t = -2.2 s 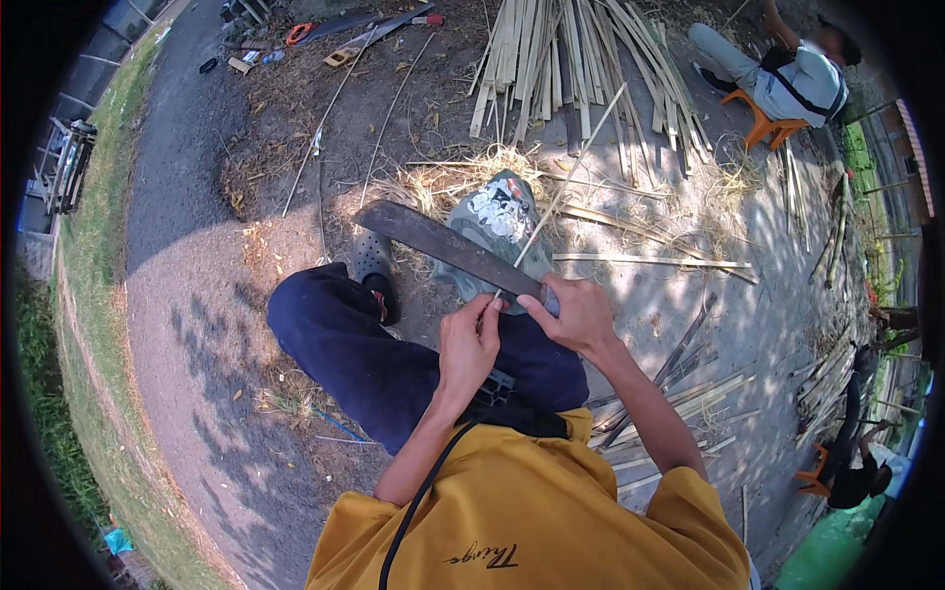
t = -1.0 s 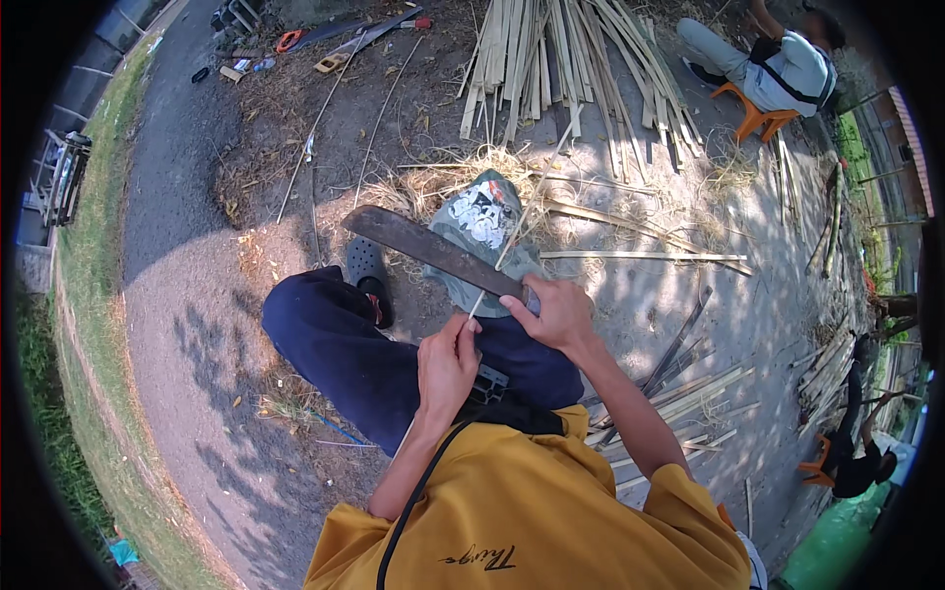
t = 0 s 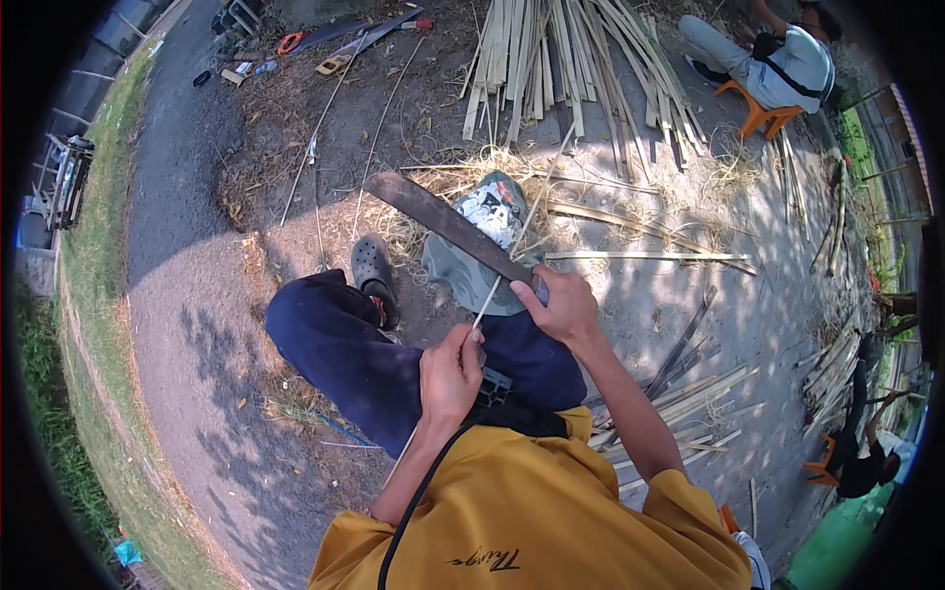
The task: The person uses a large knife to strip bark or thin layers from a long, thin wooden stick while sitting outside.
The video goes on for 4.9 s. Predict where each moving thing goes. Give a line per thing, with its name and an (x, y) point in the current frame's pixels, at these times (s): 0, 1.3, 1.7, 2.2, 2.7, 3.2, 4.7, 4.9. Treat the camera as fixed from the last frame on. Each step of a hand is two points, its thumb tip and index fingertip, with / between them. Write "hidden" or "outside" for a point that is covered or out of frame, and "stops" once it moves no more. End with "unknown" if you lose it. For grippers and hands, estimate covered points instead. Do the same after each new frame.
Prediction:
large dark machete knife: (458, 232) (460, 227) (454, 228) (448, 252) (445, 250) (445, 253) (460, 229) (442, 259)
long thin bamboo stick: (489, 298) (487, 304) (491, 288) (496, 280) (494, 283) (494, 283) (485, 299) (482, 299)
left hand: (471, 328)/(473, 333) (462, 344)/(465, 355) (473, 317)/(462, 310) (485, 294)/(491, 295) (483, 297)/(488, 299) (486, 298)/(490, 294) (479, 310)/(482, 308) (479, 305)/(482, 300)

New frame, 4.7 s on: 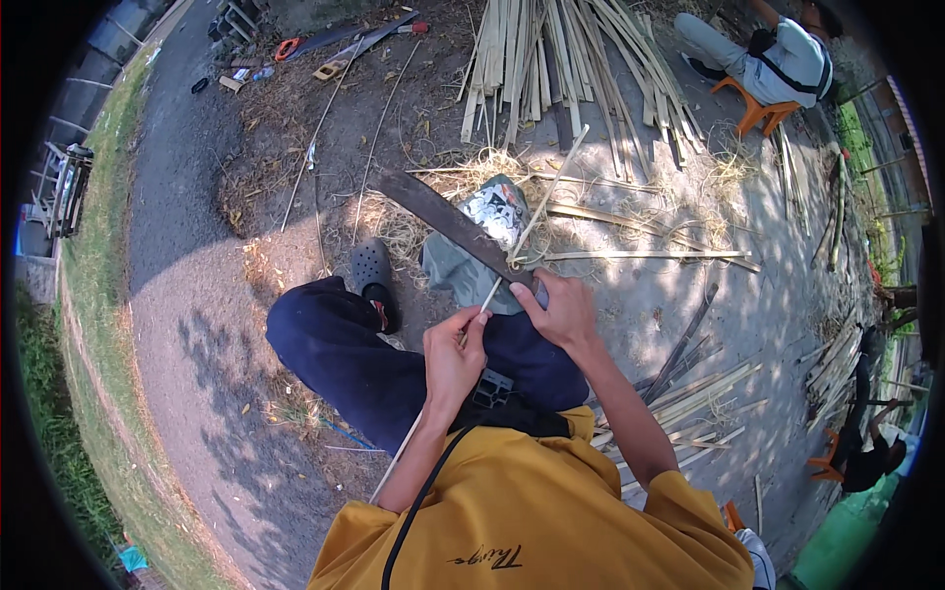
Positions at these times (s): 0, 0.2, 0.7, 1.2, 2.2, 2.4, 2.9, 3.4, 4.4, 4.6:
large dark machete knife: (462, 232) (444, 261) (465, 232) (450, 242) (454, 240) (457, 238) (455, 236) (462, 222) (462, 213) (496, 167)
long thin bamboo stick: (487, 301) (484, 301) (486, 312) (479, 328) (458, 346) (447, 361) (459, 334) (461, 300) (464, 320) (453, 341)
left hand: (482, 312)/(484, 310) (482, 307)/(485, 302) (479, 323)/(481, 316) (478, 333)/(480, 324) (454, 358)/(454, 346) (439, 375)/(441, 363) (451, 347)/(453, 337) (451, 319)/(455, 307) (442, 358)/(447, 347) (438, 368)/(444, 357)
right hand: (514, 286)/(537, 283) (510, 292)/(534, 286) (510, 293)/(534, 286) (507, 293)/(533, 286) (514, 287)/(529, 276) (513, 290)/(530, 278) (515, 287)/(540, 275) (511, 254)/(543, 241) (527, 260)/(553, 245) (547, 225)/(578, 218)

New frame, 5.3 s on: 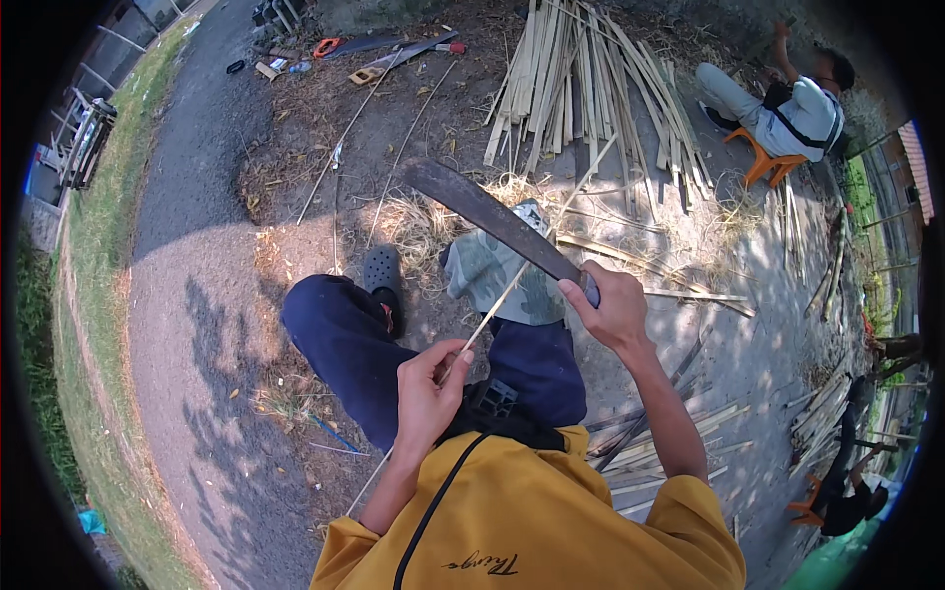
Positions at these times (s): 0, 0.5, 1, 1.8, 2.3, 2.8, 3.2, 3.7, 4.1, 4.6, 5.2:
large dark machete knife: (502, 224) (478, 279) (474, 274) (468, 278) (470, 266) (469, 262) (471, 260) (470, 265) (483, 248) (493, 244) (493, 248)
long thin bamboo stick: (490, 314) (512, 301) (515, 301) (514, 303) (507, 307) (505, 305) (509, 304) (506, 311) (508, 309) (508, 314) (500, 319)
left hand: (465, 349)/(467, 341) (506, 322)/(507, 319) (509, 319)/(509, 312) (508, 316)/(512, 308) (502, 317)/(504, 306) (501, 315)/(502, 308) (503, 316)/(505, 309) (501, 322)/(504, 317) (501, 323)/(506, 318) (499, 329)/(502, 323) (492, 334)/(496, 322)
right hand: (557, 285)/(581, 281) (532, 326)/(554, 311) (524, 318)/(551, 308) (524, 314)/(547, 305) (522, 311)/(545, 306) (518, 312)/(542, 309) (518, 312)/(543, 312) (518, 309)/(543, 309) (524, 303)/(546, 304) stops

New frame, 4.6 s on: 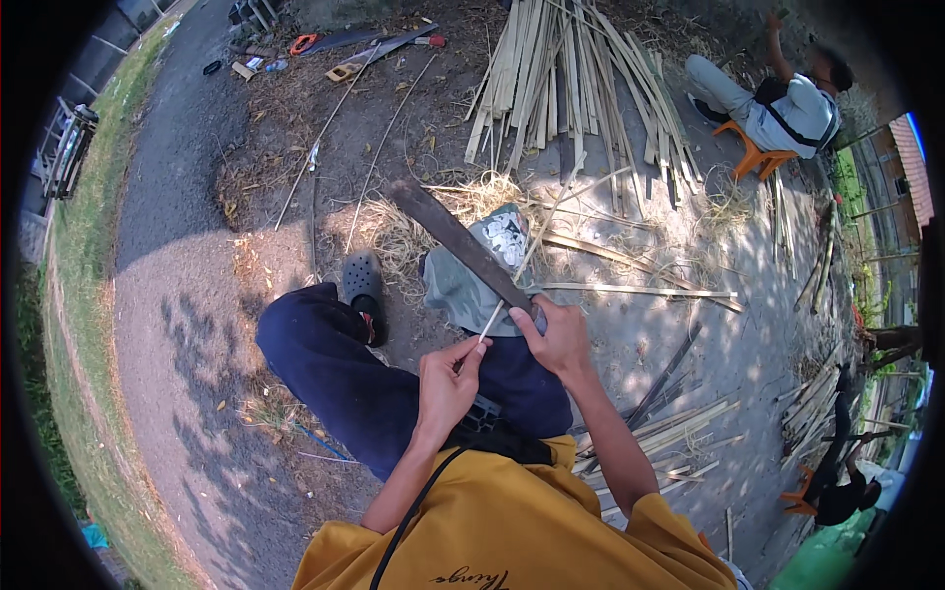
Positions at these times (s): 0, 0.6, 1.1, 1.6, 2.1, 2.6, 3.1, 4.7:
large dark machete knife: (470, 252) (470, 256) (483, 244) (484, 248) (452, 273) (454, 271) (451, 271) (436, 271)

